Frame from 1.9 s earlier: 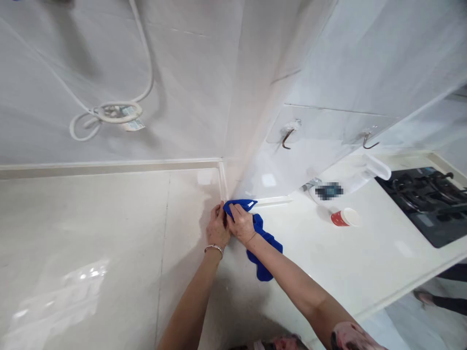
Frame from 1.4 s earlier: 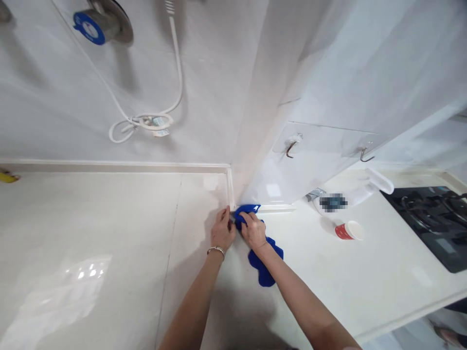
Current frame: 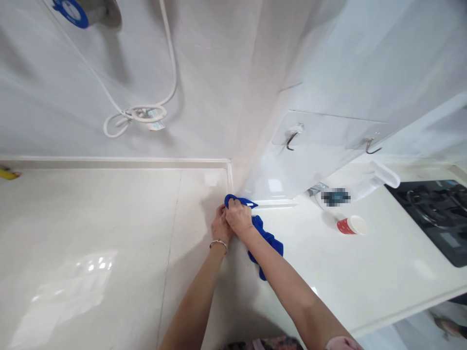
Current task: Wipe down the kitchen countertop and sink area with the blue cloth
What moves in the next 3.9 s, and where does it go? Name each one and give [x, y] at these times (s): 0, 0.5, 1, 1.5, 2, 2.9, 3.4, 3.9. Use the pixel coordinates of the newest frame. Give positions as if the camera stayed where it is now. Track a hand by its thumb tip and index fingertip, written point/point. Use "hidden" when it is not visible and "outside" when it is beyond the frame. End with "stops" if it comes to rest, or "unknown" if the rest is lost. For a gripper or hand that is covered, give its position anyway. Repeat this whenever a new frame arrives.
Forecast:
blue cloth: [261, 239] [263, 246] [265, 249] [264, 250] [267, 249] [264, 248] [264, 247] [272, 245]
left hand: [232, 217]/[233, 210] [230, 217]/[230, 202] [231, 216]/[230, 202] [230, 216]/[232, 205] [231, 213]/[230, 202] [228, 208]/[229, 198] [230, 208]/[228, 198] [234, 207]/[229, 197]
right hand: [229, 207]/[231, 205] [248, 214]/[244, 204] [249, 212]/[246, 204] [231, 212]/[230, 205] [257, 213]/[253, 203] [237, 213]/[238, 203] [251, 212]/[248, 203] [269, 211]/[268, 202]

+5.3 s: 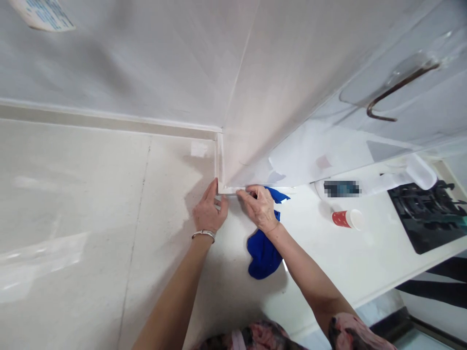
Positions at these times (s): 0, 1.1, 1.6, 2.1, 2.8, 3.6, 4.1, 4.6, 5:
blue cloth: [263, 247] [263, 247] [263, 247] [263, 247] [263, 247] [255, 248] [249, 239] [248, 226] [262, 237]
left hand: [223, 197]/[216, 180] [223, 198]/[217, 180] [223, 198]/[216, 180] [223, 198]/[216, 180] [223, 198]/[216, 180] [216, 194]/[216, 181] [210, 195]/[213, 180] [201, 195]/[202, 178] [207, 192]/[211, 179]
right hand: [244, 198]/[236, 192] [245, 197]/[236, 191] [244, 197]/[236, 191] [244, 197]/[236, 191] [246, 199]/[238, 195] [244, 203]/[250, 188] [219, 202]/[222, 189] [210, 194]/[213, 190] [255, 196]/[258, 188]

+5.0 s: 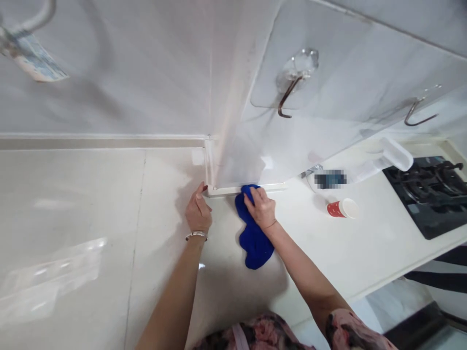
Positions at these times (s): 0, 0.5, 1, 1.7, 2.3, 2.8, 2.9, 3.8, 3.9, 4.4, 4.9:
blue cloth: [254, 233] [275, 230] [269, 241] [226, 238] [311, 249] [269, 250] [246, 259] [310, 249] [293, 240] [212, 269] [245, 232]
left hand: [197, 196]/[202, 184] [200, 193]/[200, 183] [173, 204]/[162, 189] [174, 204]/[165, 188] [177, 202]/[165, 187] [178, 204]/[166, 189] [177, 205]/[166, 189] [117, 316]/[103, 292] outside outside outside
right hand: [245, 195]/[249, 188] [291, 196]/[289, 190] [266, 203]/[273, 194] [182, 237]/[185, 215] [296, 217]/[302, 207] [224, 251]/[227, 228] [204, 285]/[203, 255] [266, 229]/[268, 213] [246, 228]/[247, 210] outside/[180, 330] [221, 254]/[218, 234]

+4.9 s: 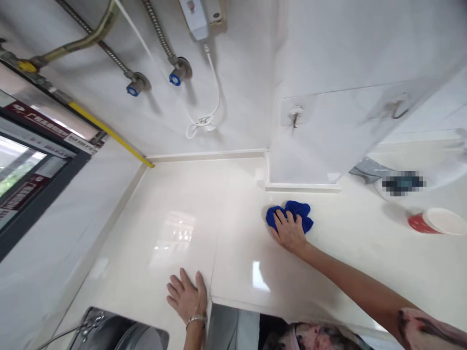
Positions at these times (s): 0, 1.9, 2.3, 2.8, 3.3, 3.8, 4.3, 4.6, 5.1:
blue cloth: [292, 215] [354, 212] [368, 204] [344, 173] [341, 157] [353, 184] [354, 189] [350, 175] [340, 158]
left hand: [196, 273]/[180, 271] [245, 224]/[234, 214] [277, 206]/[263, 197] stops
right hand: [271, 226]/[271, 214] [332, 214]/[335, 201] [351, 197]/[349, 191] [333, 164]/[329, 168] [332, 156]/[324, 146] [341, 183]/[333, 170] [341, 186]/[331, 174] [339, 172]/[328, 163] [331, 154]/[324, 146]

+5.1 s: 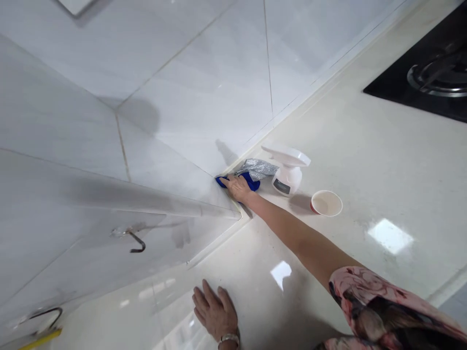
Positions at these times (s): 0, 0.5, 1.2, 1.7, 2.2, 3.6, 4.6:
blue cloth: [241, 184] [246, 184] [257, 196] [248, 184] [261, 198] [253, 235] [241, 248]
right hand: [230, 188]/[221, 181] [233, 188]/[227, 185] [241, 200]/[238, 198] [232, 186]/[229, 185] [247, 206]/[243, 203] [237, 248]/[232, 230] [228, 256]/[222, 241]

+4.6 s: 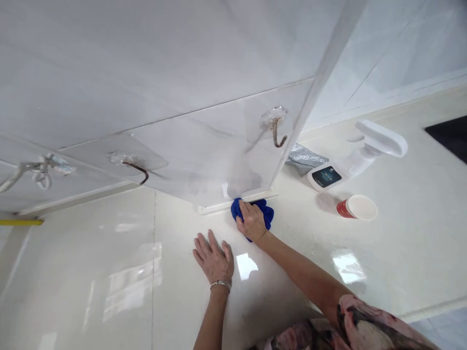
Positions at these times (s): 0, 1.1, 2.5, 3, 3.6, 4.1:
blue cloth: [255, 213] hidden [299, 193] [296, 214] [284, 170] [279, 158]

